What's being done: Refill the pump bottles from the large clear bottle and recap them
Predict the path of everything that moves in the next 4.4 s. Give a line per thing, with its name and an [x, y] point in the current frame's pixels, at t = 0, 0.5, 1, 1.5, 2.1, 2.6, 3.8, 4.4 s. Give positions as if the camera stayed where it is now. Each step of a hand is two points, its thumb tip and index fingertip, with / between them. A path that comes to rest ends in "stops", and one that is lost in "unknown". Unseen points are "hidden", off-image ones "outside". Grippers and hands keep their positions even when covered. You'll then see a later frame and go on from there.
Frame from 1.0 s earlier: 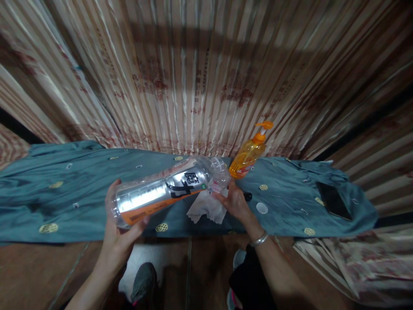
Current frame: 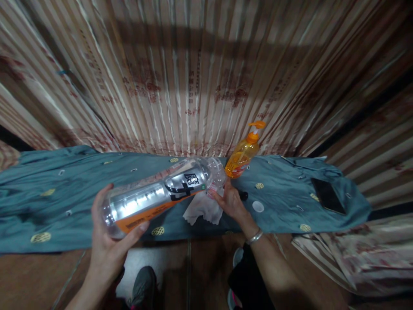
left hand: [150, 220]/[112, 185] [148, 218]/[110, 184] [147, 217]/[111, 183] [149, 216]/[113, 180] [154, 215]/[113, 178] stops

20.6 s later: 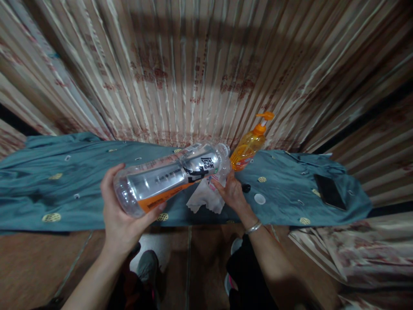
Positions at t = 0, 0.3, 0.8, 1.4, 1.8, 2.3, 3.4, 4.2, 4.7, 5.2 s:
left hand: [168, 203]/[123, 163] [167, 203]/[123, 164] [167, 202]/[124, 165] [166, 202]/[124, 165] [167, 202]/[126, 166] [165, 200]/[128, 168] stops
right hand: [211, 181]/[222, 165] [211, 181]/[221, 167] [211, 180]/[221, 165] [210, 181]/[220, 169] [210, 181]/[225, 165] [210, 180]/[216, 164] [208, 180]/[214, 176] [210, 180]/[215, 179] unknown

